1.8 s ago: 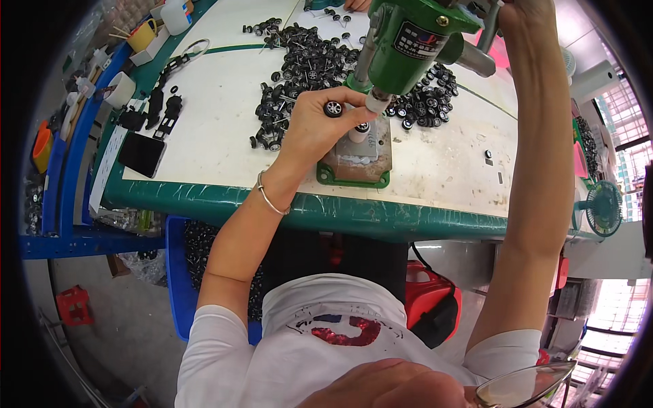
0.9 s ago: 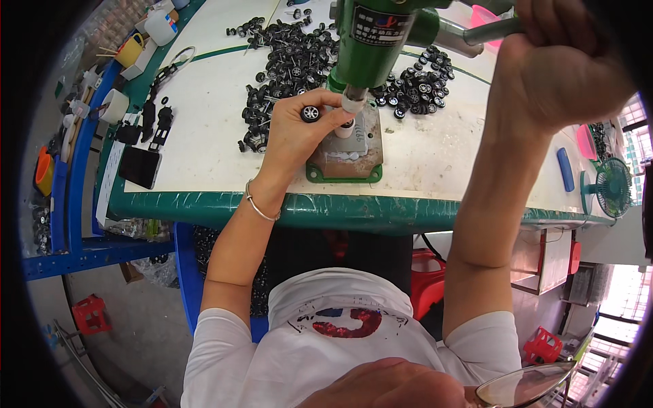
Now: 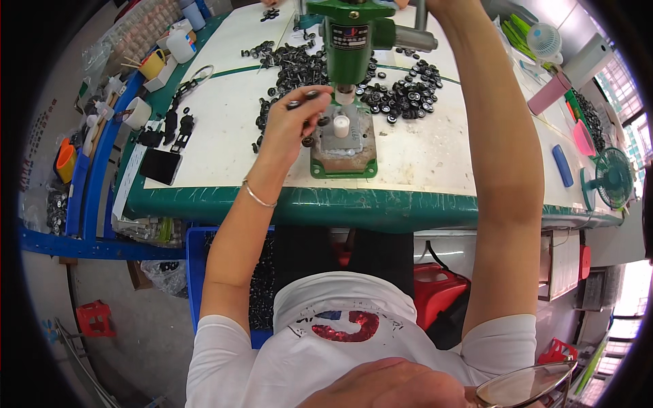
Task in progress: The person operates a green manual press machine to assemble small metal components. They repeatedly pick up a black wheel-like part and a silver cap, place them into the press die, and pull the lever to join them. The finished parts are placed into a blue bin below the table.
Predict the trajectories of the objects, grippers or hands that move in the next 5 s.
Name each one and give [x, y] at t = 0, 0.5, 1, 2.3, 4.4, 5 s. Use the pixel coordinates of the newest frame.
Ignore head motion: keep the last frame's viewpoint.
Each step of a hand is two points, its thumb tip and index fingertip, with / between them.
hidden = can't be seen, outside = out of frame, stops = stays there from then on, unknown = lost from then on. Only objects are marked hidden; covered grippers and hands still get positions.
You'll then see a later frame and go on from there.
black toy wheel with axle: [295, 104] [266, 154] [275, 160] [305, 118] [313, 111] [192, 242]
black toy wheel with axle: [311, 96] [274, 150] [283, 157] [315, 112] [325, 108] [204, 237]
black toy wheel with axle: hidden [293, 153] [301, 150] [340, 111] [346, 109] hidden
small black wheel with silver hub: hidden hidden [406, 115] [343, 126] hidden hidden
left hand: [324, 102]/[325, 94] [287, 153]/[286, 150] [292, 163]/[298, 152] [340, 119]/[341, 112] [348, 115]/[343, 104] [209, 242]/[207, 228]
right hand: outside [415, 108]/[417, 101] [408, 122]/[405, 112] [403, 68]/[391, 66] unknown

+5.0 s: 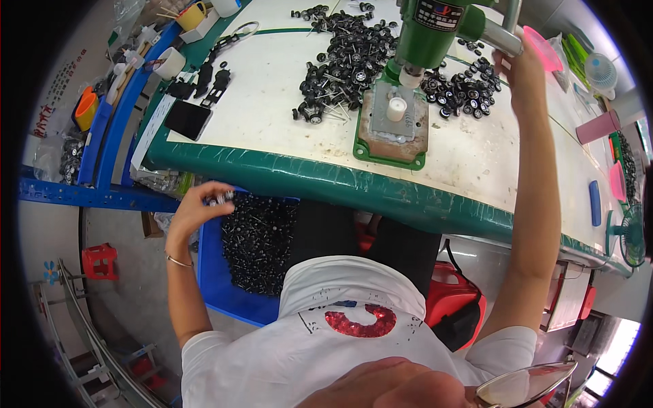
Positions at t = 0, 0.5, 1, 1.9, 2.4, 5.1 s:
black toy wheel with axle: hidden [314, 114] [322, 64] [371, 94] [398, 88] [380, 68]
small black wheel with silver hub: hidden [444, 108] [447, 113] [397, 99] [400, 104] [392, 95]
left hand: [230, 203]/[230, 188] [311, 121]/[308, 111] [316, 66]/[322, 69] [369, 107]/[374, 99] [394, 102]/[396, 96] [378, 80]/[383, 65]
right hand: [508, 34]/[496, 32] [441, 115]/[443, 102] [453, 117]/[448, 106] [409, 109]/[406, 99] [406, 105]/[410, 81] unknown

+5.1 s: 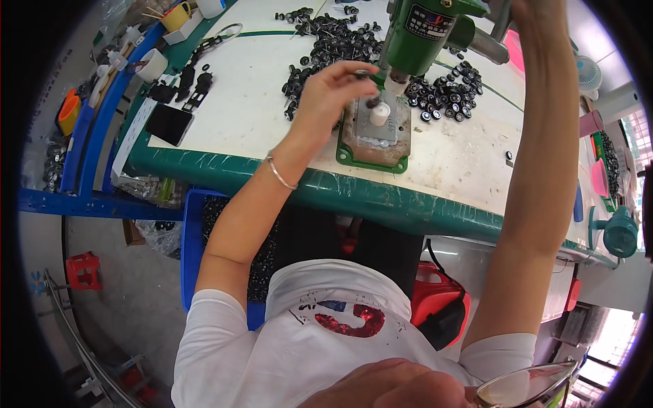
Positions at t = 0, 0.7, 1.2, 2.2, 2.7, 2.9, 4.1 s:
metal press lever with red knob: hidden [497, 24] [497, 24] [497, 24] [497, 24] [497, 24] [513, 34]
black toy wheel with axle: [361, 74] [299, 117] [299, 104] [334, 95] [359, 87] [356, 90] [355, 97]
black toy wheel with axle: hidden [327, 124] [330, 97] [367, 92] [389, 88] [384, 89] [384, 100]
small black wheel with silver hub: hidden [431, 113] [412, 97] [381, 111] stops
left hand: [359, 86]/[364, 72] [314, 124]/[303, 117] [330, 105]/[334, 87] [366, 103]/[369, 85] [396, 101]/[390, 74] [391, 102]/[384, 70] [387, 104]/[378, 79]

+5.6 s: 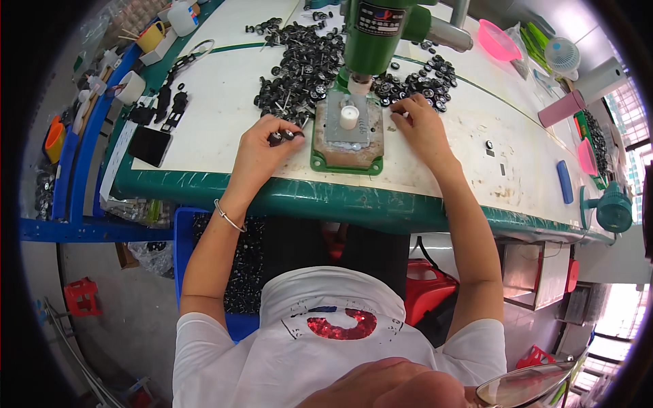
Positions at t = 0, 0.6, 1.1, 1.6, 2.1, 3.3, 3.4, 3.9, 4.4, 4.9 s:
metal press lever with red knob: [460, 12] [460, 12] [460, 12] [477, 3] [469, 10] outside stops
black toy wheel with axle: [274, 139] [277, 108] [317, 102] [323, 106] [320, 106] [262, 117] [278, 126] [269, 121] [281, 118] [306, 122]
black toy wheel with axle: [287, 135] [289, 110] [330, 101] [334, 102] [331, 102] [271, 112] [288, 132] [279, 128] [291, 107] [315, 110]
black toy wheel with axle: [299, 135] [321, 97] [360, 97] [363, 101] [360, 102] [277, 110] [286, 123] [278, 114] [276, 114] [298, 116]
black toy wheel with axle: hidden hidden hidden hidden hidden hidden hidden hidden [314, 97] [340, 103]
small black wheel with silver hub: [396, 109] [352, 112] [355, 115] [355, 116] [354, 116] hidden hidden hidden hidden hidden
small black wheel with silver hub: hidden hidden hidden hidden hidden hidden hidden [400, 104] [362, 114] [350, 119]
left hand: [296, 139]/[294, 132] [321, 108]/[325, 102] [360, 106]/[359, 102] [366, 106]/[365, 102] [361, 105]/[363, 101] [292, 118]/[289, 114] [297, 128]/[295, 121] [291, 117]/[289, 110] [313, 108]/[311, 100] [338, 113]/[338, 106]
right hand: [397, 117]/[398, 111] [355, 123]/[354, 107] [442, 63]/[433, 52] unknown

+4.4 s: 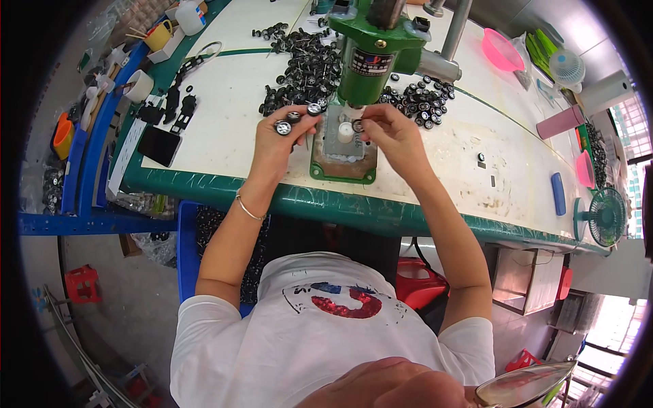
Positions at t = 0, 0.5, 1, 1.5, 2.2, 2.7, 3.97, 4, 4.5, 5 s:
metal press lever with red knob: [456, 29] [456, 29] [456, 29] [456, 29] [468, 45] [526, 57] outside stops
black toy wheel with axle: [283, 128] [306, 133] [308, 130] [328, 125] [324, 127] [324, 130] [293, 155] [293, 154] [295, 146] [291, 141]
black toy wheel with axle: [293, 117] [315, 123] [316, 120] [338, 113] [334, 114] [335, 116] [298, 160] [299, 159] [300, 151] [297, 147]
black toy wheel with axle: [279, 123] [298, 127] [301, 125] [322, 117] [318, 119] [319, 121] hidden hidden hidden hidden
black toy wheel with axle: [314, 108] [337, 116] [339, 114] [354, 115] [350, 121] [351, 119] hidden hidden hidden hidden
small black wheel with silver hub: [358, 125] [347, 129] [345, 132] [349, 129] [348, 131] [349, 130] hidden hidden hidden hidden
left hand: [313, 119]/[311, 111] [335, 126]/[336, 120] [337, 125]/[337, 117] [358, 122]/[355, 114] [353, 125]/[350, 117] [351, 126]/[351, 114] [296, 154]/[298, 143] [296, 152]/[299, 141] [298, 145]/[300, 132] [295, 143]/[298, 130]
right hand: [366, 124]/[363, 117] [352, 122]/[354, 120] [348, 129]/[349, 116] [462, 34]/[441, 30] unknown

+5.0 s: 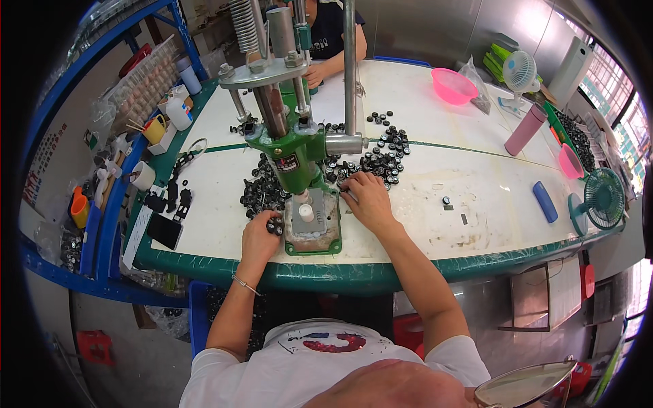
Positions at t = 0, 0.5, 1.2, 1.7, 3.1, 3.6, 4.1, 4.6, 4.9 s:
metal press lever with red knob: [350, 66] [350, 66] [350, 66] [350, 66] [368, 91] [350, 116] [309, 162] [352, 107] [349, 87]
black toy wheel with axle: [272, 226] [266, 228] [268, 223] [275, 233] [286, 210] [280, 212] [280, 215] [275, 209] [244, 212]
black toy wheel with axle: [279, 231] [275, 228] [277, 223] [284, 231] [296, 208] [290, 211] [290, 212] [282, 205] [258, 227]
black toy wheel with axle: hidden hidden hidden [286, 222] [300, 197] [297, 201] [296, 203] [289, 198] hidden
black toy wheel with axle: hidden hidden hidden [296, 216] [311, 198] [308, 201] [308, 205] [303, 201] hidden
small black wheel with silver hub: [344, 188] [342, 185] [331, 193] [314, 203] [310, 211] [308, 212] [309, 213] [305, 209] hidden
left hand: [276, 227]/[277, 216] [272, 230]/[272, 219] [278, 222]/[275, 214] [298, 228]/[292, 220] [314, 206]/[309, 197] [311, 205]/[305, 197] [310, 208]/[305, 200] [303, 202]/[300, 196] [259, 202]/[263, 202]
right hand: [345, 196]/[347, 189] [350, 190]/[352, 185] [334, 200]/[329, 189] [314, 206]/[317, 201] [365, 19]/[356, 29] outside/[352, 6] [369, 28]/[366, 64] outside/[335, 20] [359, 45]/[342, 57]

